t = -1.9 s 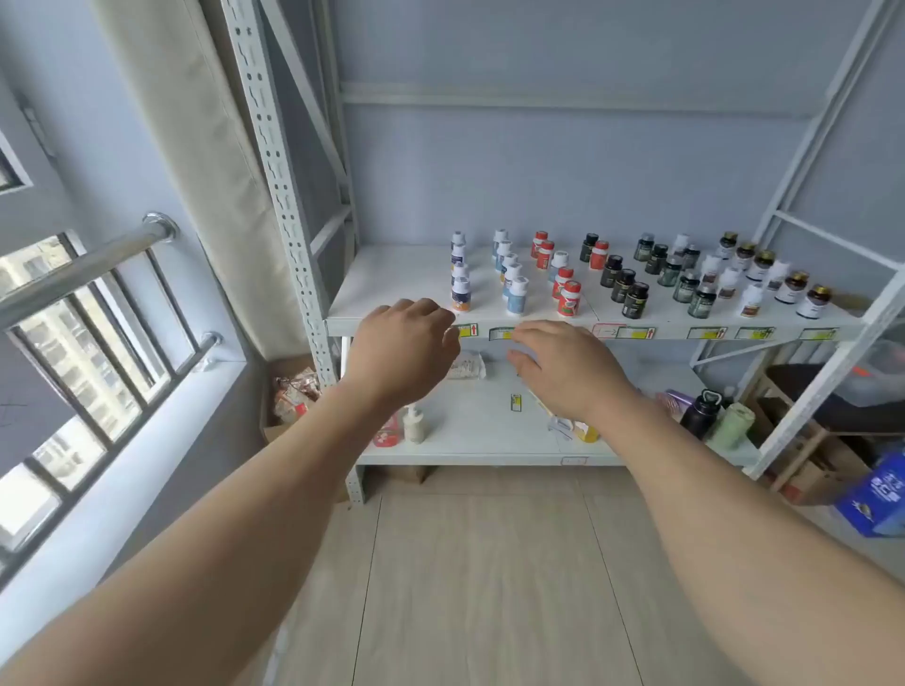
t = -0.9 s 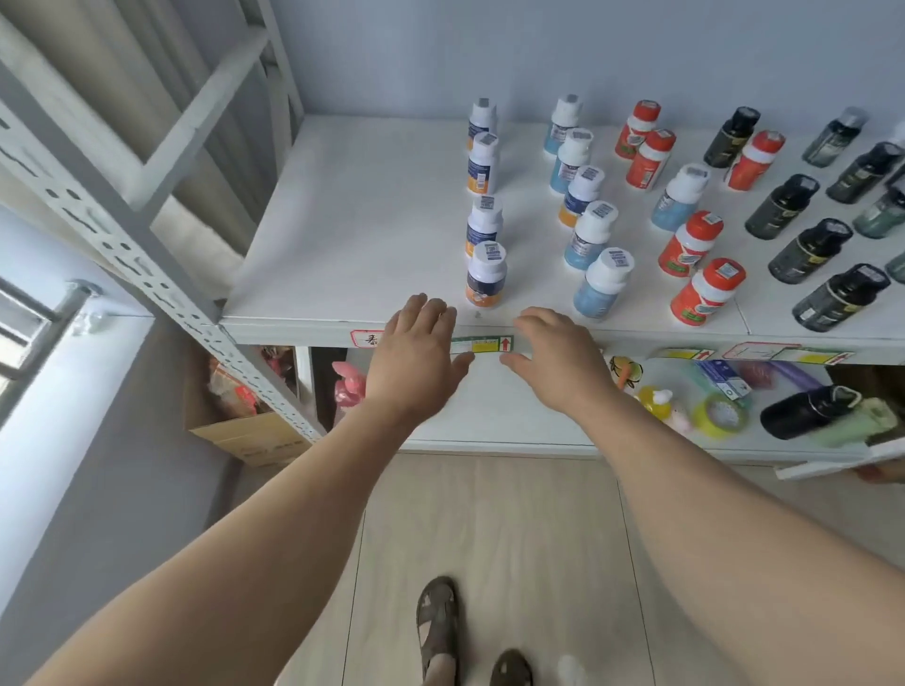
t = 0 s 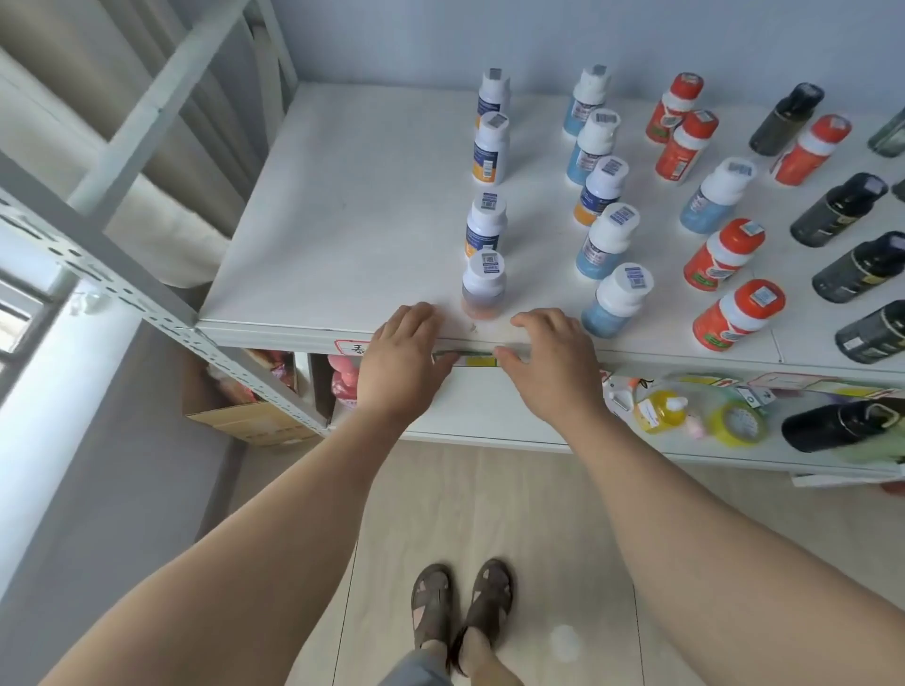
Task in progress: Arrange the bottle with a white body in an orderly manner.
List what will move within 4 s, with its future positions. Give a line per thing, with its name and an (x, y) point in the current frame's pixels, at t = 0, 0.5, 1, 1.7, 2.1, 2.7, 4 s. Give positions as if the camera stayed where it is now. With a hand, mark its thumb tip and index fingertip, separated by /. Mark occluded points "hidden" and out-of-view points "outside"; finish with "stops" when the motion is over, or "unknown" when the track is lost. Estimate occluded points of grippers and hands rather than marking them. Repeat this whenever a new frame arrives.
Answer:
left hand: (451, 355)/(434, 321) (483, 326)/(474, 299) (491, 317)/(490, 297) (458, 290)/(443, 258) (459, 245)/(445, 219) (495, 235)/(494, 226) (465, 171)/(455, 147)
right hand: (503, 350)/(517, 327) (473, 285)/(480, 247) (469, 254)/(484, 251) (469, 288)/(480, 254) (474, 222)/(491, 185) (481, 182)/(496, 181) (476, 137)/(491, 110)

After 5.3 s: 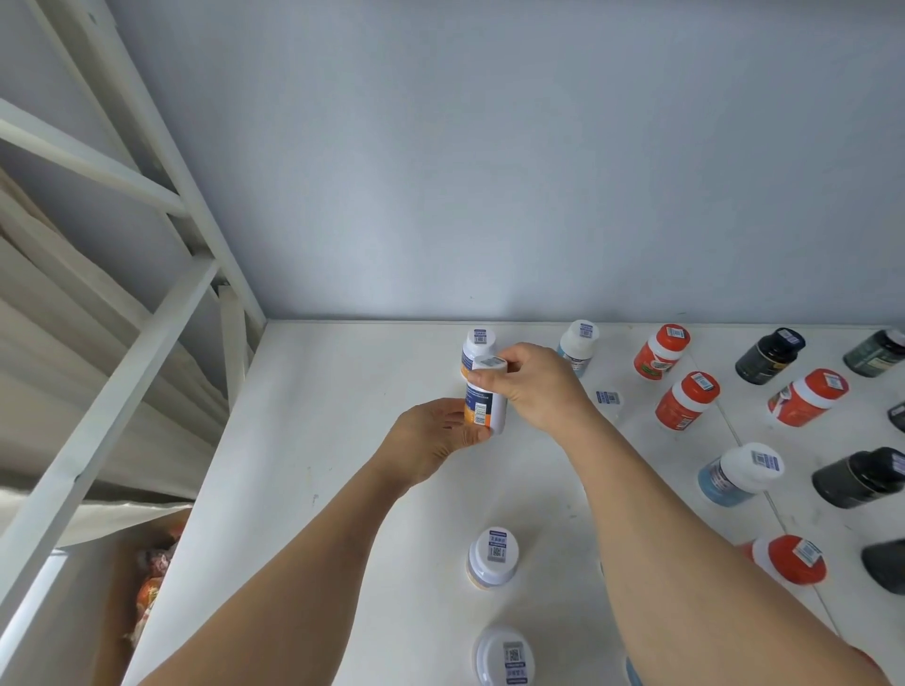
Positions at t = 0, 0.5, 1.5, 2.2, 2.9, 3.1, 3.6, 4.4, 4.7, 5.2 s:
white bottle with navy and orange label: (485, 396) (483, 416) stops
left hand: (492, 430)/(488, 410) (459, 426)/(447, 389) (491, 361)/(488, 350) (475, 360)/(468, 346) (452, 361)/(444, 350) (463, 371)/(453, 361) (549, 587)/(524, 576) outside/(576, 683) outside outside
right hand: (469, 374)/(484, 371) (470, 421)/(483, 386) (470, 319)/(484, 325) (474, 326)/(480, 322) (484, 333)/(484, 325) (495, 357)/(490, 355) (603, 531)/(601, 528) outside/(674, 680) outside/(671, 676) outside/(686, 679)

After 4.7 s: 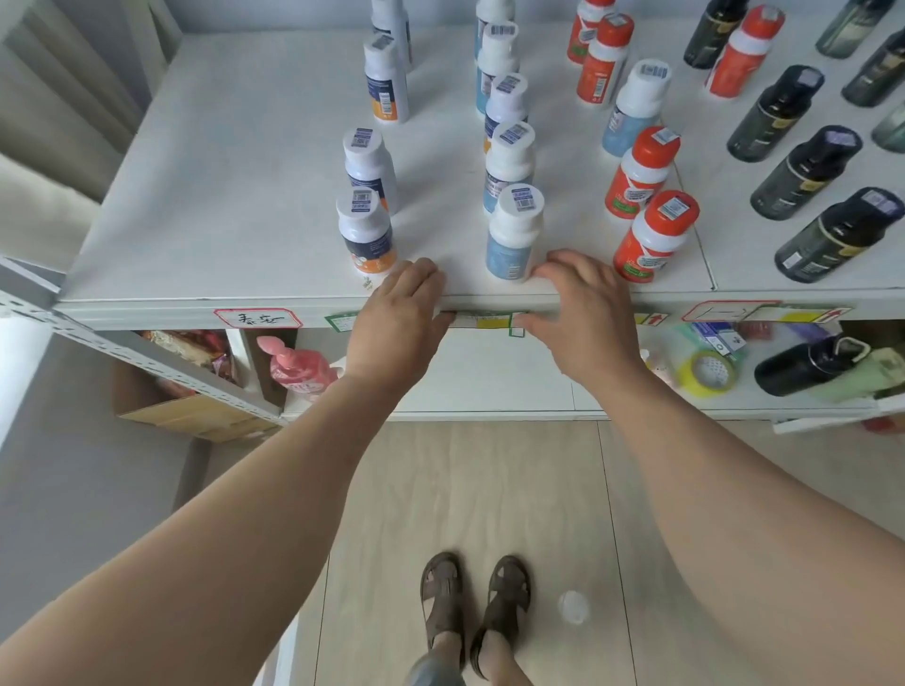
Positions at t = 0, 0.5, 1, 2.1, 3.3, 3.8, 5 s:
white bottle with light blue label: (508, 158) (508, 158) (508, 158) (508, 158) (513, 148) (513, 138) (501, 159)
left hand: (445, 319)/(435, 285) (458, 318)/(440, 280) (507, 284)/(481, 246) (492, 266)/(475, 218) (511, 188)/(490, 160) (529, 159)/(518, 154) (468, 115)/(469, 68)
right hand: (517, 319)/(534, 279) (520, 314)/(542, 270) (504, 226)/(510, 177) (499, 207)/(509, 172) (503, 127)/(507, 103) (488, 89)/(511, 86) (504, 61)/(518, 39)

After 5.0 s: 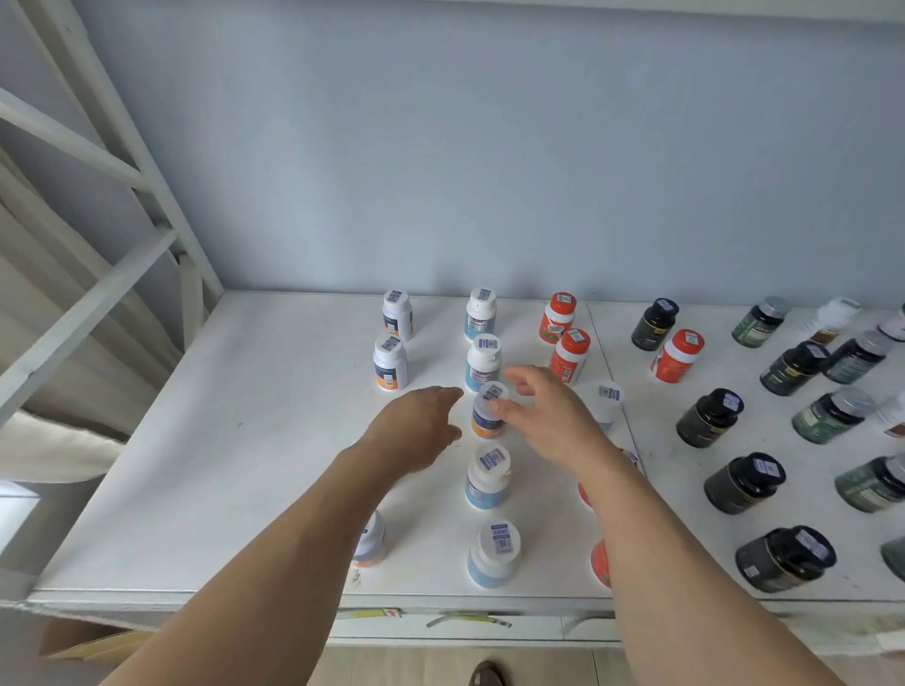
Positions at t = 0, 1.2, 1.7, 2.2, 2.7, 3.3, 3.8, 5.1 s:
white bottle with navy and orange label: (489, 410) (491, 392) (460, 397) (416, 397) (392, 407) (383, 421) stops
left hand: (459, 422)/(460, 378) (505, 419)/(502, 404) (425, 387)/(416, 383) (366, 386)/(363, 379) (341, 387)/(343, 378) (423, 346)/(426, 332) (482, 367)/(465, 328) (455, 352)/(447, 338)
right hand: (489, 398)/(500, 370) (487, 361)/(496, 362) (453, 380)/(462, 370) (396, 387)/(408, 373) (366, 401)/(379, 381) (466, 336)/(479, 307) (487, 341)/(491, 320) (473, 359)/(482, 338)

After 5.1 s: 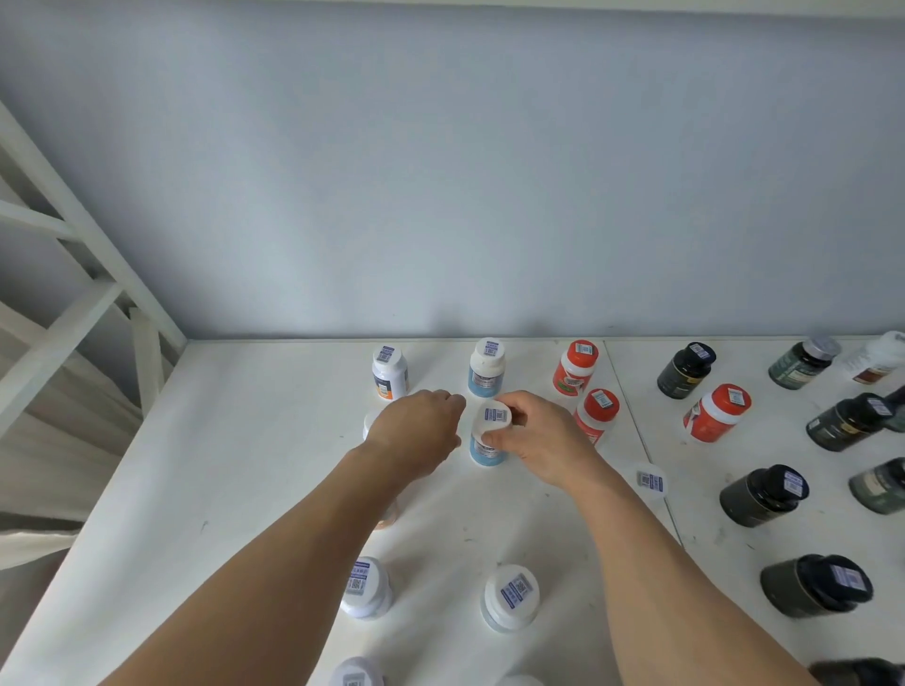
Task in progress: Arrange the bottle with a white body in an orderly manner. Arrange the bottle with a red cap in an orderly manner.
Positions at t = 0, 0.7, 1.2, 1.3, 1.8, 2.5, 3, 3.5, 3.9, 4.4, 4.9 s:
white bottle with light blue label: (486, 368) (487, 369) (481, 346) (485, 339) (487, 338) (482, 367) stops
left hand: (460, 426)/(450, 407) (456, 384)/(445, 360) (486, 378)/(476, 358) (488, 374)/(487, 355) (491, 374)/(491, 356) (465, 379)/(463, 362) (478, 377)/(474, 362) (566, 485)/(551, 452) outside/(658, 678) outside outside
right hand: (483, 436)/(491, 404) (479, 361)/(490, 327) (477, 316)/(501, 329) (475, 311)/(500, 322) (481, 316)/(489, 311) (472, 365)/(482, 340) (501, 367)/(500, 341) (586, 474)/(579, 440) outside/(782, 637) outside outside

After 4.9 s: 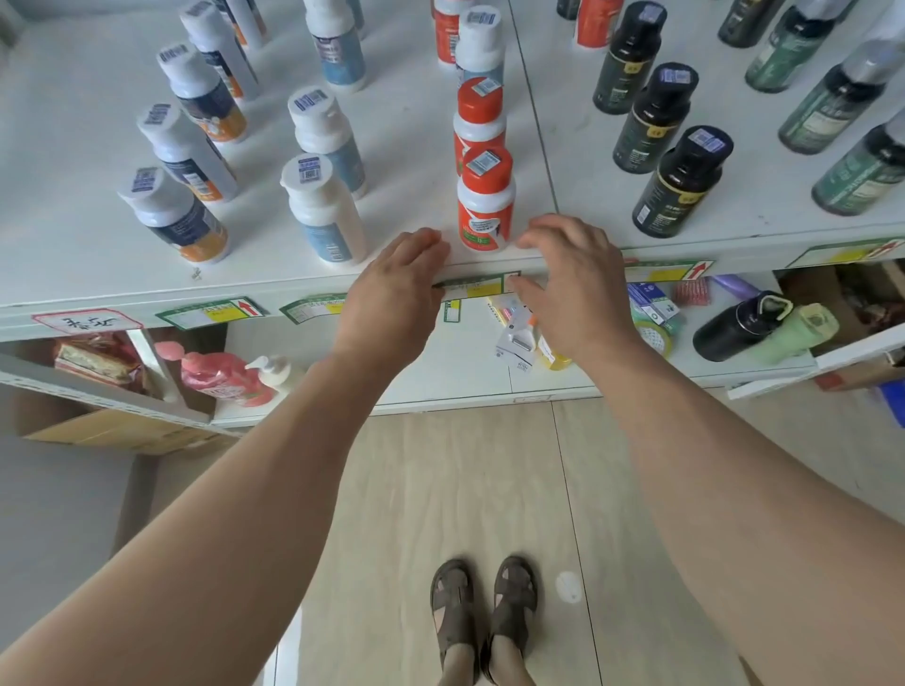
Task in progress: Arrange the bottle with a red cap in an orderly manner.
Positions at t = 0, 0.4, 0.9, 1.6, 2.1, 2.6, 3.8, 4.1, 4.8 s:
red-capped bottle with red label: (485, 198) (485, 198) (485, 198) (501, 198) (493, 172) (480, 198) stops
red-capped bottle with red label: (478, 119) (478, 119) (478, 119) (478, 119) (478, 119) (478, 119) (484, 97) (485, 84) (476, 117)
left hand: (434, 292)/(440, 250) (428, 289)/(439, 251) (479, 264)/(438, 206) (503, 238)/(503, 210) (502, 207)/(497, 189) (453, 209)/(449, 159) (488, 112)/(470, 95) (486, 90)/(484, 89) (453, 102)/(448, 56)
right hand: (514, 280)/(519, 247) (516, 281)/(521, 247) (495, 191)/(517, 137) (479, 135)/(495, 121) (470, 88)/(487, 86) (453, 175)/(473, 143) (465, 34)/(480, 25) outside/(480, 5) (453, 82)/(464, 58)

